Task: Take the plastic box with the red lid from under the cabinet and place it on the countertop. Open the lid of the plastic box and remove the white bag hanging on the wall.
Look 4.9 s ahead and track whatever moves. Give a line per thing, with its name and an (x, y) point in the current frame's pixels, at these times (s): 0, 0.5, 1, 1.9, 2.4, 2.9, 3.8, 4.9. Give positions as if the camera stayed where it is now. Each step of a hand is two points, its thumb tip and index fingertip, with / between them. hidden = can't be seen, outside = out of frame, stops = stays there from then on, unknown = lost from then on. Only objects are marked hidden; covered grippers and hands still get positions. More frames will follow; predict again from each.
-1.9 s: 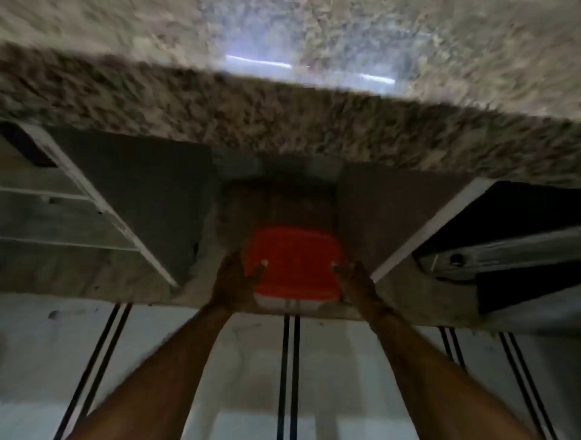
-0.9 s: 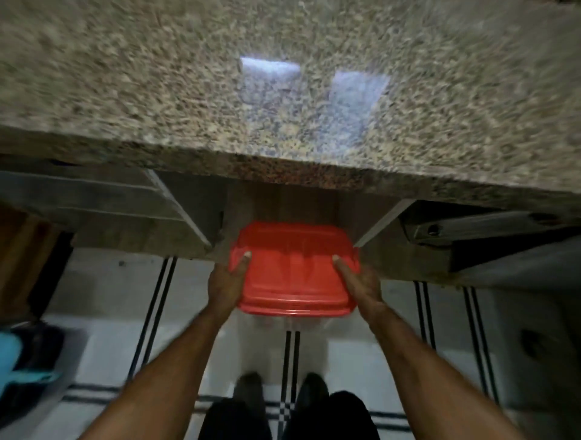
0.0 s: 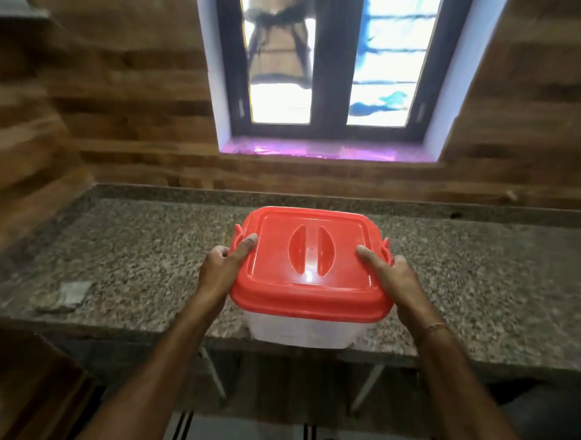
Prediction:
translucent plastic box: (305, 327) (354, 225) (340, 199) stops
red plastic lid: (311, 260) (337, 219) (335, 222) (333, 215) (331, 204) (375, 185) (431, 270) (440, 248)
left hand: (254, 236)/(245, 255) (295, 206)/(284, 227) (277, 216)/(285, 236) (298, 199)/(287, 205) (302, 190)/(280, 191) (342, 172)/(318, 166) (401, 224)/(380, 202) (330, 185)/(305, 177)
right hand: (357, 248)/(366, 256) (364, 210)/(378, 223) (369, 207)/(381, 216) (389, 205)/(380, 216) (371, 193)/(383, 201) (410, 185)/(419, 188) (454, 261)/(465, 266) (362, 161)/(361, 161)

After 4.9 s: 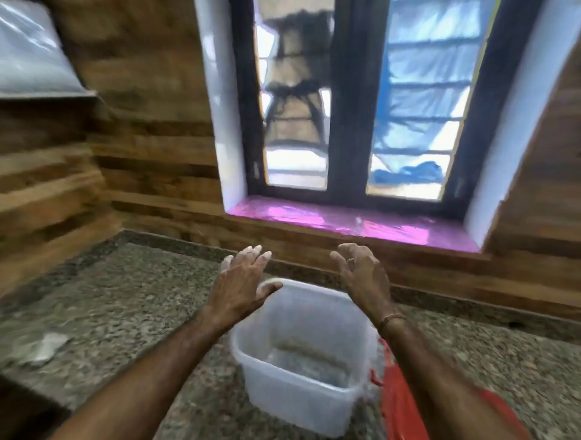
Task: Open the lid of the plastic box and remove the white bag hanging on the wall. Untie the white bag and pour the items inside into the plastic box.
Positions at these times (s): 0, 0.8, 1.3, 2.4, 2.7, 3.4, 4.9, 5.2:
white plastic zip bag: (32, 53) (32, 53) (32, 53) (47, 63) (72, 72) (173, 280) (193, 328) (187, 340)
left hand: (282, 283)/(266, 263) outside outside outside outside (99, 235)/(91, 239) (82, 339)/(68, 344) (76, 344)/(63, 352)
right hand: (333, 254)/(338, 251) (58, 115)/(60, 119) outside outside outside (173, 228)/(182, 226) (78, 326)/(80, 335) (126, 303)/(131, 309)

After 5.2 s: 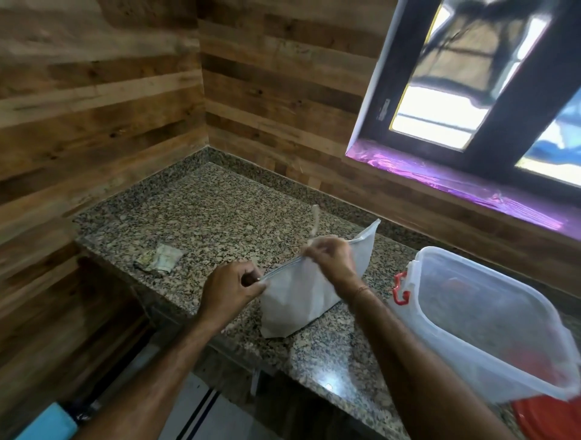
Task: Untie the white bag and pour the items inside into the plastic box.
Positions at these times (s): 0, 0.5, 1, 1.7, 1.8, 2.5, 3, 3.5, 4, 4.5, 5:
white plastic zip bag: (309, 286) (314, 291) (306, 275) (295, 275) (294, 276) (296, 279) (297, 288) (290, 288) (281, 283) (276, 287) (280, 293)
left hand: (267, 283)/(256, 288) (333, 259)/(314, 250) (301, 254)/(285, 252) (243, 274)/(236, 277) (242, 270)/(238, 272) (254, 268)/(256, 281) (252, 296)/(245, 284) (239, 295)/(244, 292) (225, 281)/(238, 286) (219, 285)/(221, 281) (224, 273)/(234, 289)
right hand: (303, 249)/(306, 256) (336, 237)/(341, 244) (362, 212)/(367, 219) (350, 215)/(354, 221) (350, 215)/(353, 222) (341, 234)/(352, 240) (352, 239)/(345, 244) (343, 237)/(339, 245) (342, 254)/(331, 253) (339, 250)/(329, 248) (297, 244)/(312, 263)

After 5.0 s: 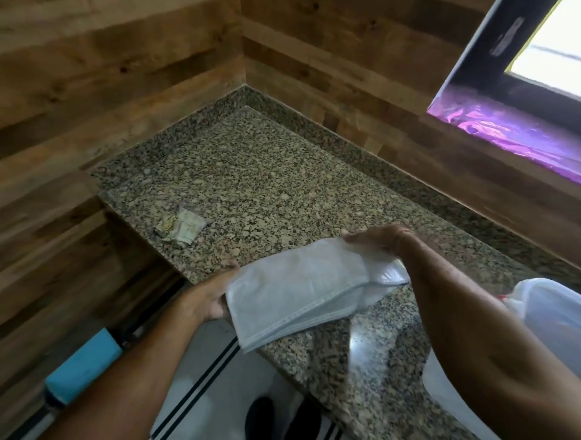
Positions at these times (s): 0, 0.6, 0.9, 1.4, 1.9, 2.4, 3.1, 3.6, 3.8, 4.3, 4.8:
white plastic zip bag: (309, 289) (296, 294) (350, 234) outside outside outside outside outside outside outside outside
left hand: (244, 261)/(254, 283) (250, 277)/(248, 277) (293, 197)/(285, 202) (580, 230)/(575, 232) outside/(552, 293) outside outside/(545, 288) outside outside outside outside
right hand: (337, 237)/(352, 258) (345, 265)/(349, 269) (424, 206)/(422, 210) outside outside outside outside outside outside outside outside

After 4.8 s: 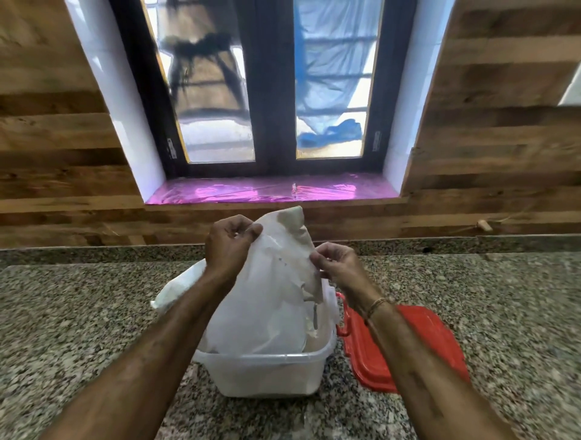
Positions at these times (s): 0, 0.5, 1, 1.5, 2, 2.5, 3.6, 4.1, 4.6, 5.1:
white plastic zip bag: (261, 290) (258, 294) (265, 296) (265, 296) (260, 297) (258, 295) (271, 285) (268, 286) (261, 273) (255, 262)
left hand: (260, 223)/(259, 231) (262, 239)/(255, 250) (281, 250)/(276, 258) (277, 252)/(267, 256) (247, 259)/(239, 254) (215, 271)/(208, 268) (243, 282)/(208, 252) (230, 263)/(229, 259) (208, 250)/(203, 245) (188, 246)/(183, 244)
right hand: (309, 256)/(310, 261) (299, 259)/(302, 264) (303, 239)/(305, 244) (311, 231)/(316, 238) (281, 244)/(288, 247) (287, 241)/(293, 245) (260, 229)/(264, 235) (260, 228)/(266, 235) (332, 251)/(329, 241) (311, 239)/(310, 228)

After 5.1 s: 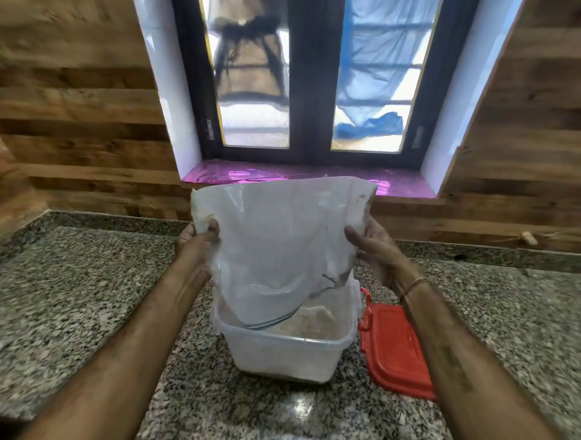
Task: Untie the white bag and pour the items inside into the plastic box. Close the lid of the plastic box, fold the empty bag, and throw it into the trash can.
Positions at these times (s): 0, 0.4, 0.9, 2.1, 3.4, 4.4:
white plastic zip bag: (283, 245) (294, 243) (285, 237) (232, 212) (124, 322) (185, 324)
left hand: (220, 223)/(216, 220) (233, 240)/(233, 238) (230, 239)/(224, 241) (172, 218)/(168, 221) (92, 306)/(73, 302) (382, 312)/(353, 268)
right hand: (343, 228)/(341, 218) (350, 241)/(348, 242) (338, 248)/(335, 247) (301, 205)/(298, 211) (179, 290)/(196, 283) (424, 322)/(447, 316)

